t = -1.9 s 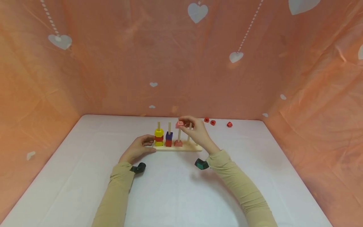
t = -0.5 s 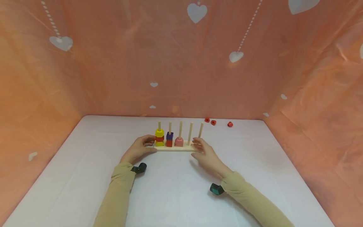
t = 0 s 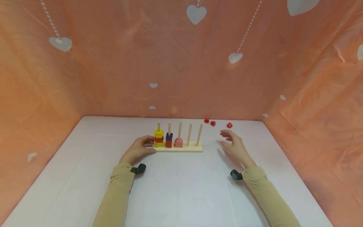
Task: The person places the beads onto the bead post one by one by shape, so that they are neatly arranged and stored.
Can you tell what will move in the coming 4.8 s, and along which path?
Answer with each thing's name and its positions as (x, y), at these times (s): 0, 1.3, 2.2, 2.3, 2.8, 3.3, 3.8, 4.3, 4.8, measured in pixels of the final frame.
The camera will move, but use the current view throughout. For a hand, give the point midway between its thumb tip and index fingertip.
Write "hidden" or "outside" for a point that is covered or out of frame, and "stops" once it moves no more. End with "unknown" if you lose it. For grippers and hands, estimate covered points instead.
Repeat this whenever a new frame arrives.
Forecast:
red bead: (230, 125) (228, 127) (222, 115) (217, 113) (196, 118) (191, 123) (191, 127) (189, 141) (188, 144)
right hand: (219, 137) (227, 126) (218, 115) (214, 114) (194, 119) (188, 123) (188, 128) (186, 141) (188, 140)

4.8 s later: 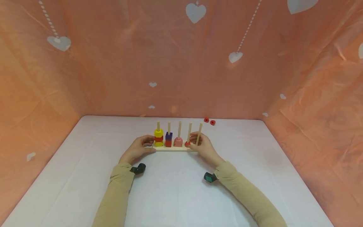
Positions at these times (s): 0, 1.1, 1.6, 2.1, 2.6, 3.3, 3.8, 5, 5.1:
red bead: (213, 122) (213, 122) (213, 122) (212, 123) (211, 125) (210, 127) (209, 127) (211, 117) (211, 115)
right hand: (187, 140) (216, 123) (212, 122) (209, 121) (208, 123) (207, 124) (206, 126) (209, 118) (208, 115)

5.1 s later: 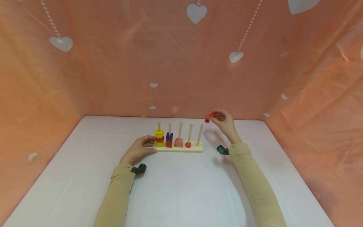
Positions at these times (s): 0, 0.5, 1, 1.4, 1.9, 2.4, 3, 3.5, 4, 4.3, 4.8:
red bead: (212, 115) (197, 118) (192, 121) (191, 127) (190, 136) (189, 142) stops
right hand: (209, 116) (195, 118) (190, 123) (189, 128) (188, 135) (187, 142) (200, 133) (209, 124) (207, 121) (205, 121) (203, 124)

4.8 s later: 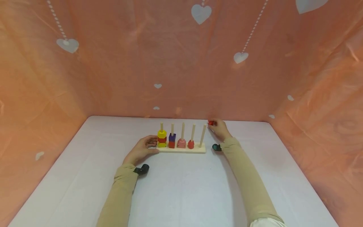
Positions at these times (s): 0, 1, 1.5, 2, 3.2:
red bead: (211, 123) (212, 111) (203, 117) (196, 122) hidden
right hand: (206, 124) (209, 111) (199, 116) (193, 123) unknown

